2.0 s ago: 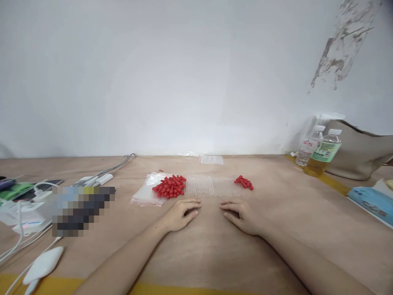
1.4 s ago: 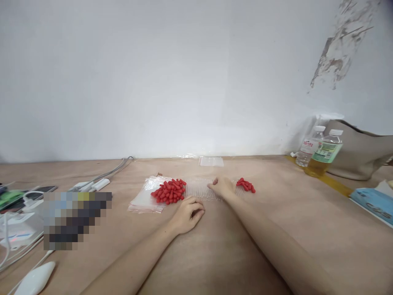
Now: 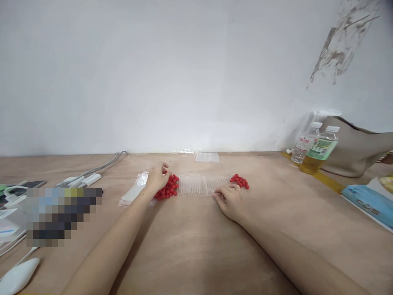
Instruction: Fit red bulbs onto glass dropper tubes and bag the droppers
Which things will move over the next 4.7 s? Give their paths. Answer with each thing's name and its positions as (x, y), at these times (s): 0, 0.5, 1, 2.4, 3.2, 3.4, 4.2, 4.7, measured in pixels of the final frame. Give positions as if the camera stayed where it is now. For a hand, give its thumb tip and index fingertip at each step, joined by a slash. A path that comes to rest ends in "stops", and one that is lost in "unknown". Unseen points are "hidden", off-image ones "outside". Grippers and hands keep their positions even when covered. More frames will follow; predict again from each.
red rubber bulb: (165, 171) (183, 192) (196, 196) (195, 201) (196, 204) (195, 203) (206, 177) (206, 177)
glass dropper tube: (213, 192) (212, 191) (205, 195) (203, 200) (203, 203) (202, 203) (209, 183) (208, 187)
left hand: (170, 172)/(169, 168) (189, 193)/(187, 187) (198, 199)/(200, 197) (199, 203)/(200, 204) (200, 206)/(200, 208) (200, 206)/(201, 207) (195, 203)/(197, 193) (191, 196)/(193, 191)
right hand: (216, 194)/(217, 196) (216, 193)/(216, 195) (211, 198)/(207, 196) (211, 201)/(204, 201) (208, 203)/(204, 208) (207, 203)/(203, 208) (209, 183)/(210, 188) (208, 184)/(209, 185)

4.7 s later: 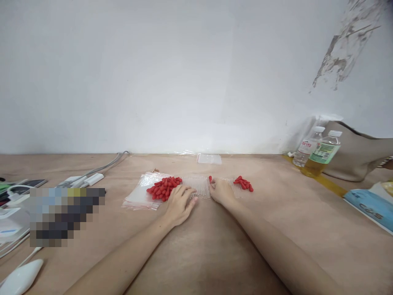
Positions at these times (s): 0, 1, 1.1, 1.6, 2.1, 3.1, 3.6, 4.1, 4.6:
red rubber bulb: hidden hidden (175, 168) (196, 199) (194, 195) (199, 209) (198, 212) (199, 212) (218, 172)
glass dropper tube: hidden (213, 184) (215, 185) (211, 198) (210, 199) (211, 208) (210, 211) (210, 213) (222, 182)
left hand: (195, 198)/(197, 192) (174, 171)/(175, 174) (172, 167)/(174, 169) (196, 196)/(194, 195) (198, 201)/(198, 192) (201, 209)/(204, 212) (203, 212)/(205, 213) (204, 215)/(207, 215) (199, 207)/(201, 202)
right hand: (212, 185)/(211, 187) (216, 188)/(216, 189) (219, 190)/(218, 187) (218, 206)/(216, 206) (218, 205)/(215, 206) (219, 208)/(215, 211) (218, 211)/(216, 218) (217, 213)/(216, 222) (223, 182)/(223, 187)

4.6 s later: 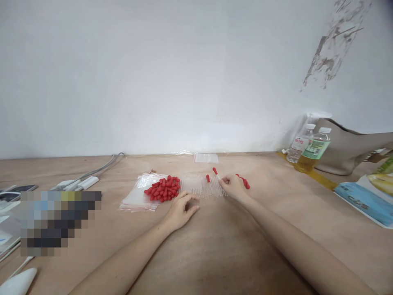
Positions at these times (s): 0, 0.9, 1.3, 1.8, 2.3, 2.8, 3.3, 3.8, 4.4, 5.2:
red rubber bulb: (215, 170) (210, 177) stops
red rubber bulb: hidden hidden hidden hidden (170, 176) (189, 183) (196, 201) (194, 200) (197, 207) (199, 208)
glass dropper tube: hidden hidden hidden hidden (210, 199) (206, 202) (204, 199) (205, 203) (207, 207) (207, 208)
left hand: (197, 207)/(200, 202) (198, 208)/(200, 210) (198, 207)/(200, 210) (182, 184)/(182, 186) (174, 178)/(170, 182) (189, 185)/(189, 185) (198, 203)/(200, 201) (196, 201)/(198, 201) (200, 208)/(201, 211) (203, 211)/(203, 212)
right hand: (221, 181)/(221, 185) (210, 188)/(210, 190) (210, 187)/(211, 188) (208, 185)/(211, 189) (221, 204)/(223, 207) (214, 204)/(217, 207) (214, 203)/(208, 203) (212, 206)/(207, 207) (213, 207)/(210, 209) (211, 205)/(212, 214)

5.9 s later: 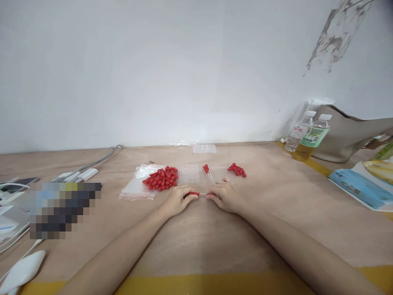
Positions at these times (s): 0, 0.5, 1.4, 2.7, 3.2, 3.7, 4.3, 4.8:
red rubber bulb: (193, 193) (212, 165) stops
glass dropper tube: (203, 194) (215, 172) hidden (215, 175) stops
red rubber bulb: hidden hidden hidden (182, 161) (195, 187) (195, 190) (197, 197) (198, 198)
glass dropper tube: hidden hidden hidden (210, 182) (207, 186) (204, 190) (205, 196) (206, 197)
left hand: (197, 195)/(198, 196) (194, 196)/(195, 188) (194, 196)/(195, 192) (180, 165)/(182, 158) (195, 190)/(196, 180) (198, 191)/(200, 190) (200, 197)/(201, 200) (200, 199)/(202, 201)
right hand: (208, 196)/(209, 198) (214, 169)/(216, 170) (207, 177)/(210, 179) (218, 185)/(213, 185) (213, 189)/(210, 191) (210, 193)/(208, 196) (211, 195)/(207, 197) (208, 196)/(207, 204)

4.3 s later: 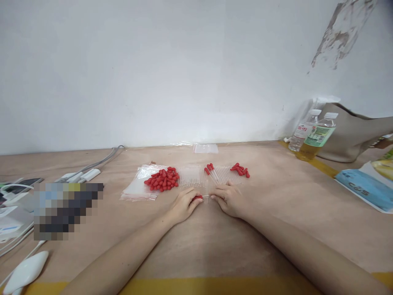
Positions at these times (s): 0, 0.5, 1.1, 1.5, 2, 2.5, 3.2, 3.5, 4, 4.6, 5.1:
red rubber bulb: (198, 197) (200, 199) (211, 161) (202, 167) stops
glass dropper tube: (207, 197) (207, 198) (216, 166) (213, 170) (208, 175) stops
red rubber bulb: hidden hidden hidden hidden hidden (174, 162) (194, 191) (194, 192) (193, 195) (195, 200) (201, 183)
glass dropper tube: hidden hidden hidden hidden (209, 188) (210, 188) (205, 191) (205, 191) (204, 196) (205, 199) (210, 188)
left hand: (202, 198)/(202, 200) (202, 200)/(204, 202) (208, 201)/(213, 194) (204, 201)/(209, 194) (176, 167)/(178, 168) (180, 163)/(178, 164) (199, 196)/(193, 192) (199, 196)/(193, 193) (199, 197)/(201, 196) (201, 202)/(203, 202) (196, 199)/(195, 183)
right hand: (213, 195)/(209, 198) (209, 197)/(208, 204) (220, 170)/(215, 167) (207, 174)/(204, 175) (212, 195)/(212, 190) (218, 193)/(213, 191) (212, 197)/(209, 196) (212, 197)/(209, 196) (211, 197)/(207, 197) (209, 198)/(207, 200) (213, 190)/(213, 193)

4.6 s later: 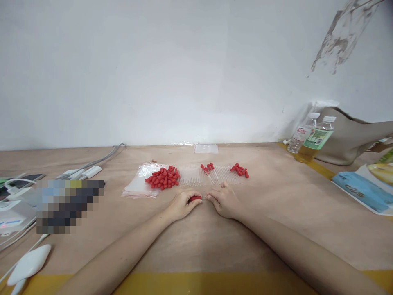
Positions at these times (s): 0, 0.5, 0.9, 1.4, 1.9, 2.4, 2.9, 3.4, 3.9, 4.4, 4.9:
red rubber bulb: (195, 198) (201, 182) (213, 169) stops
glass dropper tube: (205, 197) (210, 187) hidden hidden hidden (218, 179) stops
glass dropper tube: hidden hidden hidden hidden hidden hidden (209, 199) (207, 199) (211, 189) (207, 192) (207, 198)
left hand: (202, 200)/(203, 200) (197, 198)/(196, 181) (197, 199)/(197, 195) (196, 198)/(197, 196) (196, 199)/(197, 196) (197, 199)/(198, 196) (174, 166)/(172, 167) (176, 167)/(174, 169) (199, 194)/(203, 190) (199, 193)/(202, 192) (201, 198)/(203, 201)
right hand: (209, 196)/(207, 199) (213, 189)/(213, 192) (208, 170)/(212, 175) (211, 170)/(212, 173) (208, 174)/(211, 173) (218, 174)/(223, 180) (219, 202)/(220, 201) (213, 199)/(216, 201) (216, 192)/(212, 194) (214, 196)/(211, 198) (213, 198)/(209, 200)

